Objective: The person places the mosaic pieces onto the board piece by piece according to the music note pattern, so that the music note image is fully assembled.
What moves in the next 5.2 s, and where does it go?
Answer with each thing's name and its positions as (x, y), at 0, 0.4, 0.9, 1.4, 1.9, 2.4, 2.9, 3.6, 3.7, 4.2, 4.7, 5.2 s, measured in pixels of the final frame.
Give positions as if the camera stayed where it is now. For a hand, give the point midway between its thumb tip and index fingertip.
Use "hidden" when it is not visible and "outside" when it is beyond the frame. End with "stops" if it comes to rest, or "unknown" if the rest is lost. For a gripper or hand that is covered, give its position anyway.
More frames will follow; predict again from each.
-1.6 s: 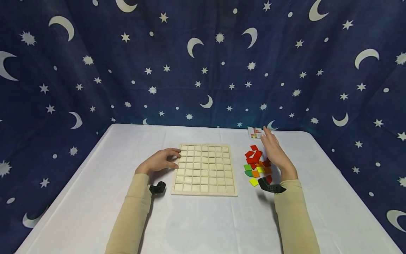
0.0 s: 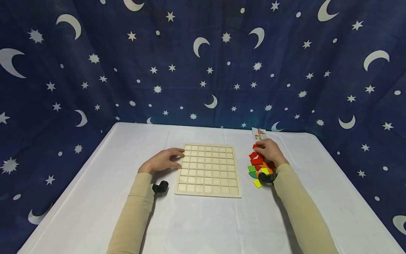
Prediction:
red square tile: (256, 147) (256, 145) (228, 144) (204, 151) (201, 152) (200, 153) (200, 152) (209, 148) stops
right hand: (257, 147) (256, 146) (228, 145) (204, 153) (201, 154) (201, 154) (201, 152) (209, 148) (209, 149) (208, 149) (227, 142) (248, 144)

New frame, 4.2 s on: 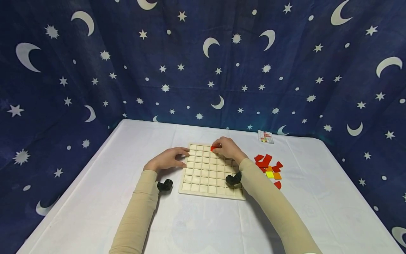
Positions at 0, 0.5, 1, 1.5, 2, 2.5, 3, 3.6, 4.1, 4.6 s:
red triangle tile: (260, 157) (260, 157) (260, 157) (260, 157) (260, 156) (256, 148) (239, 145) (224, 147) (221, 149) (220, 149)
right hand: (214, 150) (233, 144) (254, 146) (264, 157) (261, 155) (256, 150) (238, 146) (223, 149) stops

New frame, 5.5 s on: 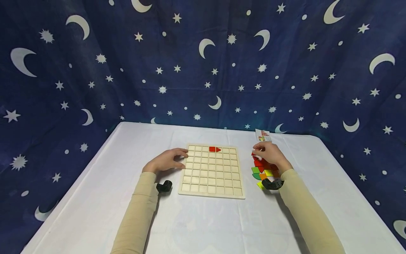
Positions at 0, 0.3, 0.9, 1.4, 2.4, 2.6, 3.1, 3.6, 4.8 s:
red square tile: (266, 156) (266, 156) (265, 155) (264, 154) (239, 146) (225, 149) (212, 153) stops
right hand: (255, 151) (266, 154) (270, 157) (267, 156) (240, 148) (226, 152) (214, 154) (212, 155) (259, 151)

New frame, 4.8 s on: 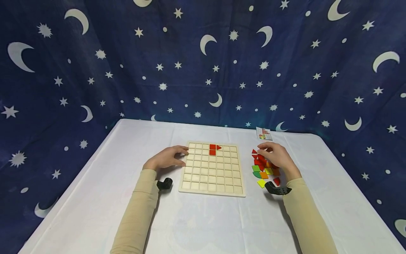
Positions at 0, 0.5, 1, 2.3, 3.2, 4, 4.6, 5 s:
red square tile: (263, 162) (263, 162) (263, 162) (259, 156) (225, 153) (220, 153) stops
right hand: (260, 150) (266, 161) (266, 163) (261, 157) (226, 154) (222, 154) stops

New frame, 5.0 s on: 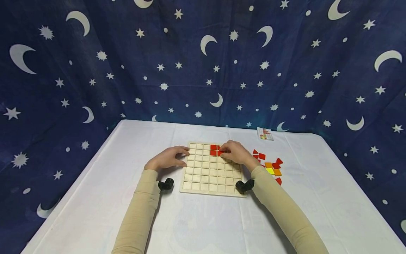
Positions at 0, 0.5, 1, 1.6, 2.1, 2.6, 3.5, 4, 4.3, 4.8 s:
right hand: (221, 154) (229, 150) (259, 146) (268, 150) (261, 149) (256, 152) stops

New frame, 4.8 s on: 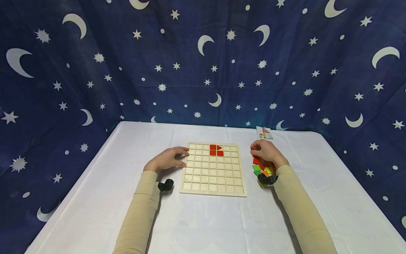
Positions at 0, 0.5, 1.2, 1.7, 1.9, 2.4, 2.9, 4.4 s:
red triangle tile: (252, 149) (242, 148) (227, 152) stops
right hand: (253, 151) (242, 150) (228, 154) (227, 155) (227, 155) (242, 147) (269, 145) (267, 156)

